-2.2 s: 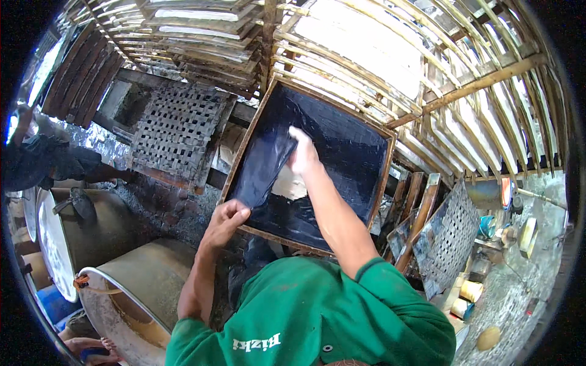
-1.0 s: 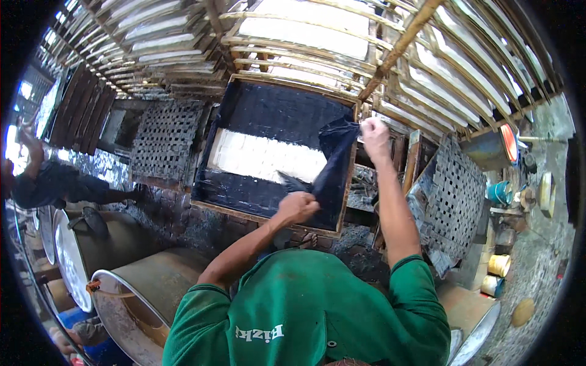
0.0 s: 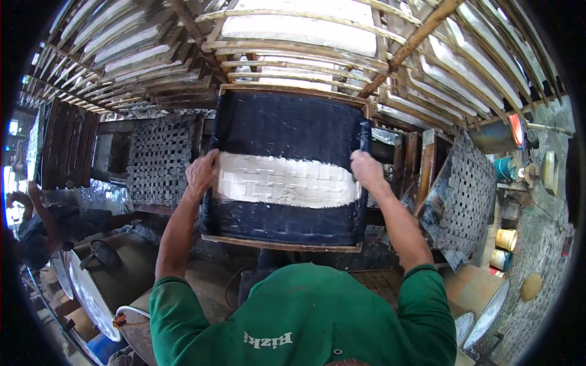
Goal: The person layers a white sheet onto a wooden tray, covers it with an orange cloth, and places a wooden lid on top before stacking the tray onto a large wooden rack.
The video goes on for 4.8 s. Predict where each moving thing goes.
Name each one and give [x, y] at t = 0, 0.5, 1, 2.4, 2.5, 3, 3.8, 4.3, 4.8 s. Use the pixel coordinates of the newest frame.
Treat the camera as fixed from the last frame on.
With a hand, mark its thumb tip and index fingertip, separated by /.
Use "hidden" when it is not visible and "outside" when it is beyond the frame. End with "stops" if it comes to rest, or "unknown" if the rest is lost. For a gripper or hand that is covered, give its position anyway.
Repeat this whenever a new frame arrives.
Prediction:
dark blue cloth: [288, 142] [283, 217] [284, 221] [276, 245] stops
woven bamboo mat: [162, 160] [162, 160] [162, 160] [162, 160] [162, 160] [160, 164] [135, 154] [153, 139] [290, 174]
left hand: [215, 165]/[215, 149] [205, 91]/[205, 92] [211, 121]/[206, 113] [217, 271]/[215, 271] [211, 255]/[209, 254] [175, 194]/[183, 196] [126, 185]/[122, 178] [92, 221]/[97, 217] [225, 189]/[226, 191]
right hand: [359, 158]/[359, 156] [418, 104]/[416, 103] [359, 135]/[369, 123] [374, 262]/[376, 260] [372, 253]/[374, 249] [361, 225]/[366, 229] [358, 225]/[365, 229] [352, 179]/[338, 177] [364, 193]/[363, 196]

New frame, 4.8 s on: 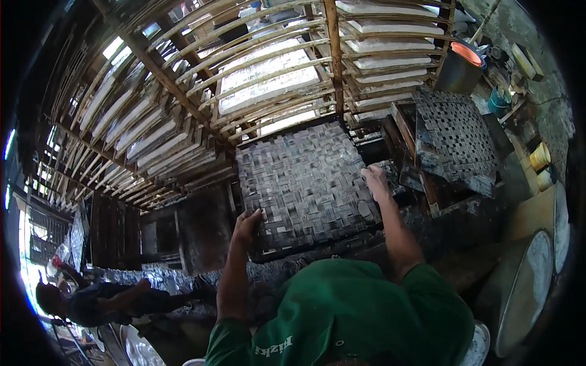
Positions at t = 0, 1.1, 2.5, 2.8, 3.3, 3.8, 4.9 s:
dark blue cloth: [316, 248] [316, 248] [316, 248] [316, 248] [316, 248] [316, 248] [239, 266]
square wooden mold tray with slatted bottom: [307, 190] [307, 190] [307, 190] [307, 190] hidden hidden [241, 205]
reddish-brown wooden lid board: [206, 229] [206, 229] [190, 244] [200, 248] [224, 208] [213, 215] [218, 212]
left hand: [259, 210]/[261, 212] [236, 295]/[241, 299] [201, 284]/[214, 284] [198, 302]/[208, 298] [174, 257]/[190, 255] [161, 238]/[178, 239] [178, 250]/[188, 254]
right hand: [363, 170]/[364, 175] [345, 196]/[345, 195] [212, 199]/[219, 198] [238, 213]/[249, 214] [303, 231]/[312, 240] [281, 238]/[292, 250] [281, 257]/[299, 245]

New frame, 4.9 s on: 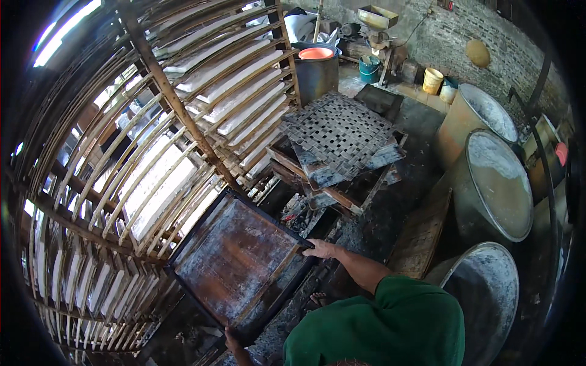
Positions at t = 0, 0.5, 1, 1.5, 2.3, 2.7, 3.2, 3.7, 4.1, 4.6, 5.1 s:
dark blue cloth: [279, 297] [283, 302] [298, 302] [211, 302] [204, 274] [204, 283] [208, 284] [215, 278] [226, 283] [294, 283] [293, 284]
square wooden mold tray with slatted bottom: [240, 265] [239, 266] [250, 264] [263, 268] [270, 264] [273, 265] [272, 266] [257, 251] [179, 230] [231, 280] [232, 272]
reddish-brown wooden lid board: [238, 264] [236, 263] [247, 257] [255, 266] [262, 261] [267, 260] [263, 264] [234, 264] [163, 266] hidden hidden
left hand: [225, 327]/[233, 327] [228, 324]/[237, 333] [243, 329]/[249, 341] [239, 332]/[242, 341] [246, 309]/[236, 300] [256, 311]/[243, 301] [256, 311]/[243, 301] [240, 297]/[232, 290] [221, 264]/[230, 255] [278, 313]/[270, 301] [248, 339]/[266, 333]
right hand: [303, 253]/[306, 243] [304, 253]/[313, 244] [306, 238]/[305, 238] [338, 257]/[339, 257] [339, 286]/[340, 288] [345, 282]/[345, 281] [351, 281]/[351, 283] [338, 239]/[330, 233] [180, 242]/[181, 217] [322, 271]/[301, 271] [300, 258]/[291, 239]

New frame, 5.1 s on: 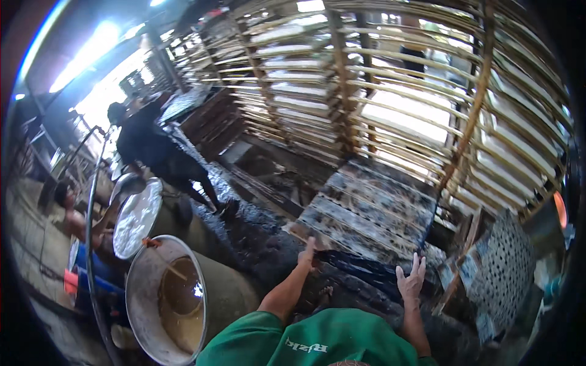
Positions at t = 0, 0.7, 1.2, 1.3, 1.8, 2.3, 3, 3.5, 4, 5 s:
dark blue cloth: [362, 270] [366, 306] hidden hidden hidden hidden hidden hidden hidden [372, 214]
square wooden mold tray with slatted bottom: [366, 212] [362, 219] [362, 219] [362, 219] [367, 225] [359, 234] [368, 226] [368, 215] [412, 184] [496, 273]
left hand: [307, 238]/[314, 253] [290, 299]/[287, 299] [266, 251]/[265, 255] [273, 225]/[272, 228] [339, 164]/[333, 160] [305, 167]/[302, 168] [313, 197]/[312, 212] [307, 189]/[310, 195] [294, 168]/[305, 168] [453, 252]/[465, 261]
right hand: [399, 270]/[415, 257] [385, 336]/[387, 333] [417, 263]/[416, 263] [429, 240]/[428, 241] [435, 200]/[435, 203] [439, 240]/[438, 247] [417, 235]/[414, 253] [423, 224]/[422, 244] [485, 213]/[474, 225] [468, 325]/[478, 320]

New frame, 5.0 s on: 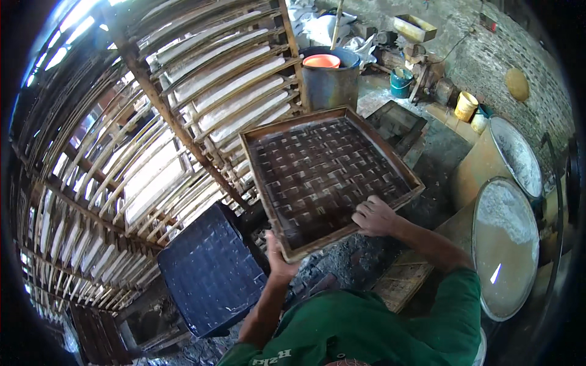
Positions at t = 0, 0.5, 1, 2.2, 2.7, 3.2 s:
dark blue cloth: [212, 270] [212, 270] [212, 270] [217, 271] [213, 275] [211, 287]
square wooden mold tray with slatted bottom: [330, 178] [332, 171] [330, 172] [317, 165] stops
left hand: [269, 232]/[288, 218] [315, 225]/[319, 236] [318, 231]/[318, 237] [218, 339]/[227, 342] [215, 330]/[220, 328] [208, 347]/[219, 345]
right hand: [362, 227]/[361, 217] [373, 199]/[366, 190] [375, 200]/[365, 193] [304, 266]/[298, 278] [307, 259]/[300, 266] [308, 264]/[302, 264]

